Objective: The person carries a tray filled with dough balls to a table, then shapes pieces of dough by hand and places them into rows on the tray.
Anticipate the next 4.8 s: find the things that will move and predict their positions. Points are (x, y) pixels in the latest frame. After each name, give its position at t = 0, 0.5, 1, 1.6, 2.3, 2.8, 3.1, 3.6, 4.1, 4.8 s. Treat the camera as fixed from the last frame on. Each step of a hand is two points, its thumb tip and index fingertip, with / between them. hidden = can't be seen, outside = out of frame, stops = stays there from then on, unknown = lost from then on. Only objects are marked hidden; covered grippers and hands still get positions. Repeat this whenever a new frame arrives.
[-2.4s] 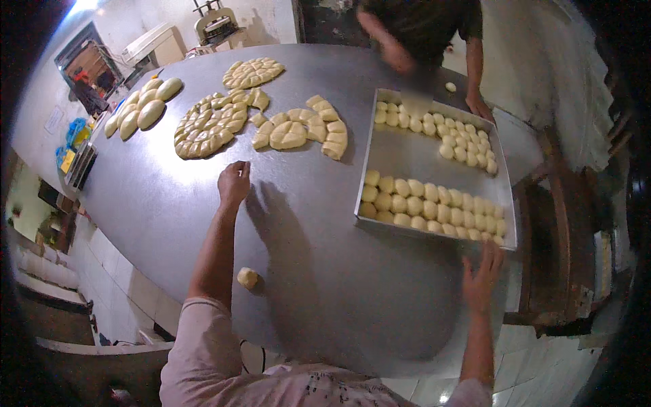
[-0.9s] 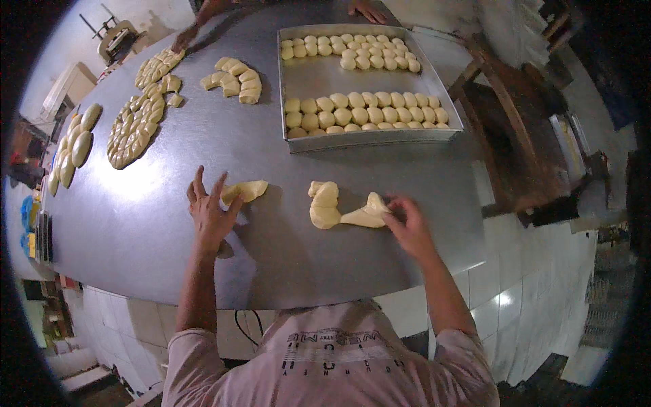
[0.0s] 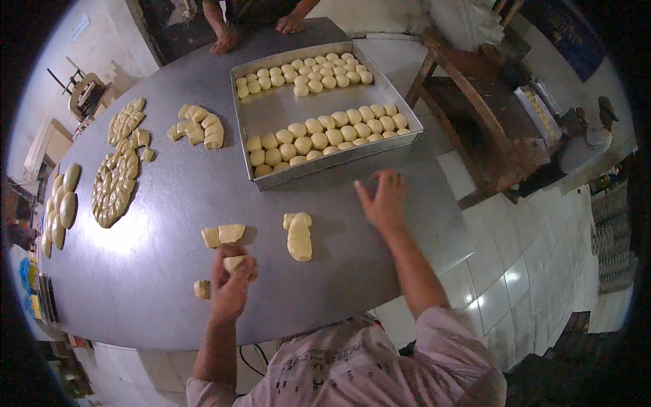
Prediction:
pale dough piece: (373, 221) (383, 219) (364, 130) (255, 130) stops
pale dough piece: (235, 264) (248, 262) (203, 271) (324, 249) (395, 180) (409, 211) (322, 79) (268, 127) stops
pale dough piece: (231, 233) (231, 233) (231, 233) (231, 233) (258, 238) (219, 240) (246, 229) (369, 236) (388, 231) (417, 198)
pale dough piece: (211, 237) (211, 237) (211, 237) (211, 237) (241, 247) (203, 250) (230, 239) (252, 239) (225, 259) (207, 245)
left hand: (245, 262)/(239, 260) (266, 267)/(258, 249) (219, 258)/(211, 264) (262, 258)/(272, 250) (244, 248)/(238, 239) (215, 256)/(210, 240) (239, 250)/(233, 231) (252, 245)/(254, 235) (246, 260)/(236, 253) (228, 245)/(215, 250)
right hand: (363, 203)/(375, 193) (373, 210)/(379, 204) (375, 124)/(375, 115) (322, 237)/(315, 230) (388, 192)/(395, 184) (398, 213)/(402, 196) (319, 87)/(324, 79) (360, 243)/(354, 227) (376, 229)/(382, 221) (409, 198)/(411, 187)

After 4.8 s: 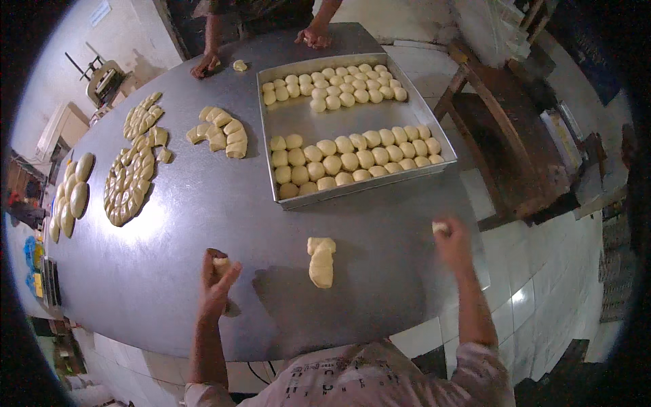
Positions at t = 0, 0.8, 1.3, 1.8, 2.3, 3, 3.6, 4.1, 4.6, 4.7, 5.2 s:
pale dough piece: (439, 227) (303, 138) stops
pale dough piece: (221, 266) (361, 248) (434, 232) (417, 248) (316, 132) stops
pale dough piece: (321, 277) (321, 277) (316, 293) (277, 264) (276, 252) (403, 252) (407, 254) (419, 149) (329, 130) stops
pale dough piece: (321, 260) (321, 260) (302, 297) (261, 271) (260, 260) (270, 272) (285, 278) (264, 254) (312, 265) (339, 271) (388, 242)
pale dough piece: (321, 245) (322, 246) (290, 299) (244, 277) (244, 270) (252, 273) (272, 271) (254, 267) (295, 267) (301, 277) (240, 290)
left hand: (242, 265)/(229, 269) (317, 246)/(315, 237) (308, 302)/(309, 282) (267, 273)/(266, 261) (266, 271)/(261, 247) (266, 271)/(264, 261) (286, 272)/(277, 267) (266, 271)/(263, 255) (295, 278)/(292, 252) (292, 280)/(292, 260) (256, 279)/(245, 283)
right hand: (432, 226)/(434, 215) (403, 267)/(401, 248) (411, 229)/(420, 225) (417, 235)/(419, 228) (332, 126)/(334, 123) (401, 248)/(407, 228) (396, 240)/(403, 232) (429, 145)/(427, 139) (312, 250)/(301, 229) (339, 274)/(331, 257) (365, 263)/(373, 251)

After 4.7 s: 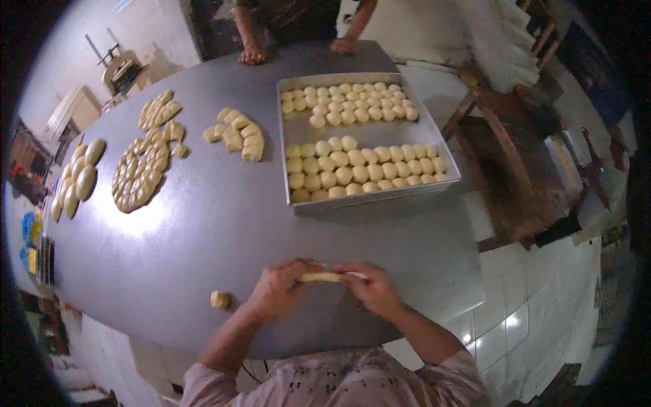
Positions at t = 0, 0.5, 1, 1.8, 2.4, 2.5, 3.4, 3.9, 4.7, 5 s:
pale dough piece: (348, 277) (395, 254) (430, 234) (364, 143) stops
pale dough piece: (313, 277) (250, 284) (238, 259) (268, 241) (395, 290) (400, 292) (456, 147) (384, 141) stops
pale dough piece: hidden hidden (258, 151) (258, 151) (259, 139) (261, 139) (241, 267) (332, 283) (398, 224) (403, 189)
pale dough piece: hidden hidden (259, 140) (259, 140) (254, 129) (255, 130) (220, 265) (307, 280) (299, 278) (272, 268)
left hand: (303, 280)/(306, 260) (266, 276)/(255, 279) (254, 262)/(246, 257) (244, 234)/(266, 235) (269, 146)/(247, 133) (270, 146)/(247, 132) (232, 269)/(226, 252) (309, 281)/(311, 268) (295, 287)/(289, 273) (282, 265)/(272, 271)
right hand: (348, 279)/(341, 262) (372, 273)/(380, 262) (416, 242)/(423, 236) (362, 142)/(361, 134) (411, 246)/(420, 237) (414, 252)/(422, 242) (468, 143)/(473, 133) (326, 288)/(323, 262) (403, 227)/(410, 223) (421, 235)/(428, 230)

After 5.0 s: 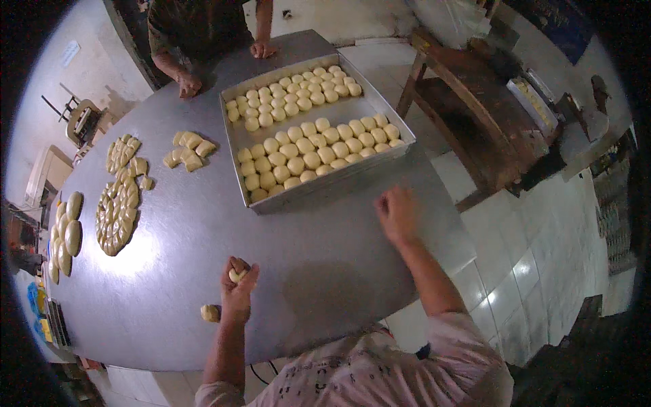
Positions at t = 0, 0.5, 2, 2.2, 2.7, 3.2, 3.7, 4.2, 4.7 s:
pale dough piece: (355, 165) (348, 114) (329, 119) stops
pale dough piece: (237, 274) (244, 250) (381, 229) (394, 160) (343, 116) stops
pale dough piece: hidden (200, 155) (197, 251) (199, 272) (289, 253) (343, 242) (382, 233) (402, 141) (356, 112)
pale dough piece: hidden (193, 145) (178, 253) (180, 274) (261, 255) (242, 283) (221, 281) (215, 271) (280, 231)
left hand: (251, 269)/(243, 278) (255, 248)/(251, 249) (191, 259)/(172, 242) (191, 281)/(179, 263) (271, 261)/(270, 249) (257, 279)/(249, 278) (233, 279)/(225, 282) (231, 271)/(219, 273) (270, 248)/(288, 241)
right hand: (385, 206)/(390, 199) (359, 102)/(362, 93) (377, 230)/(379, 219) (400, 153)/(398, 144) (293, 245)/(284, 221) (361, 212)/(369, 199) (374, 225)/(379, 219) (407, 134)/(406, 129) (288, 250)/(275, 235)

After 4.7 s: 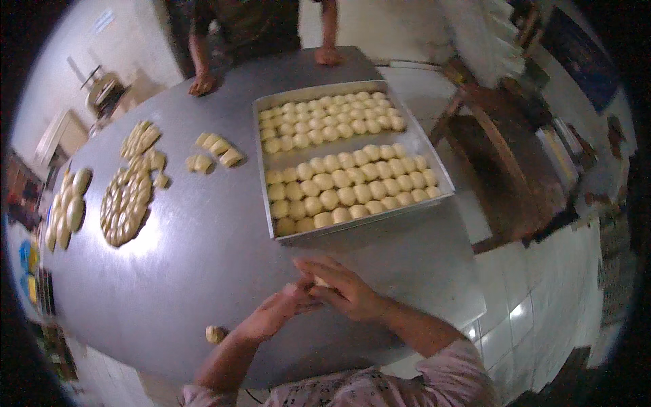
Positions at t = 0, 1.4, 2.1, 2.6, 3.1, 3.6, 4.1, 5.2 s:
small spare dough lump: (215, 334) (212, 333) (327, 339) (293, 328) (287, 330) stops
pale dough piece: (321, 282) hidden (348, 325) (385, 300) (413, 279) (442, 142) (416, 151) (416, 151)
pale dough piece: (204, 164) (204, 164) (204, 164) (204, 164) (204, 164) (244, 259) (379, 329) (407, 275)
pale dough piece: (192, 163) (192, 163) (192, 163) (192, 163) (192, 163) (228, 264) (289, 316) (213, 300)
left hand: (299, 287)/(317, 279) (218, 332)/(211, 316) (326, 333)/(328, 323) (290, 336)/(289, 324) (216, 262)/(204, 243) (235, 270)/(228, 250) (276, 315)/(279, 304) (232, 286)/(223, 294)
right hand: (316, 289)/(305, 272) (442, 246)/(449, 242) (340, 334)/(338, 322) (409, 250)/(418, 243) (411, 280)/(416, 274) (434, 140)/(436, 137) (379, 334)/(374, 317) (402, 285)/(404, 275)

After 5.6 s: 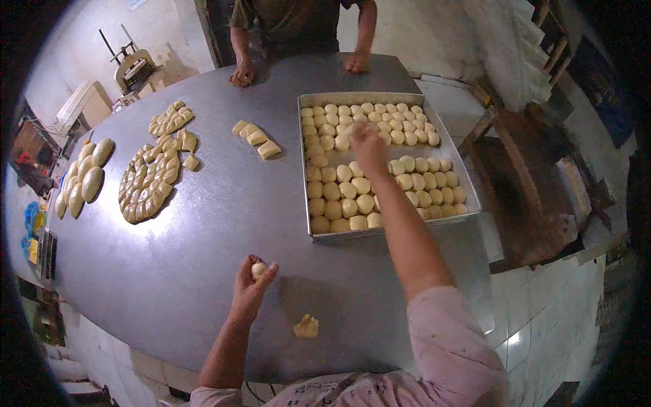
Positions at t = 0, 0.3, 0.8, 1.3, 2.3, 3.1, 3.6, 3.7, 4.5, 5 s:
pale dough piece: (355, 131) (325, 161) stops
pale dough piece: (259, 270) (317, 260) (373, 284) (414, 299) (447, 274) (366, 154) stops
pale dough piece: (269, 150) (269, 150) (261, 177) (254, 203) (238, 295) (360, 304) (426, 279) (436, 275) (455, 179) (378, 156)
pale dough piece: (257, 138) (257, 138) (257, 138) (249, 196) (221, 282) (309, 292) (266, 315) (269, 310) (248, 288) (320, 293)
left hand: (273, 267)/(264, 271) (295, 268)/(313, 264) (277, 142)/(255, 131) (254, 200)/(247, 191) (227, 271)/(222, 275) (305, 296)/(305, 281) (278, 305)/(266, 301) (277, 311)/(267, 298) (261, 285)/(249, 284) (323, 299)/(330, 294)
right hand: (350, 136)/(354, 130) (321, 261)/(314, 239) (408, 275)/(421, 261) (406, 289)/(414, 283) (441, 271)/(447, 264) (364, 302)/(357, 288) (382, 311)/(388, 303) (429, 271)/(439, 265) (466, 171)/(462, 164) (326, 294)/(316, 276)

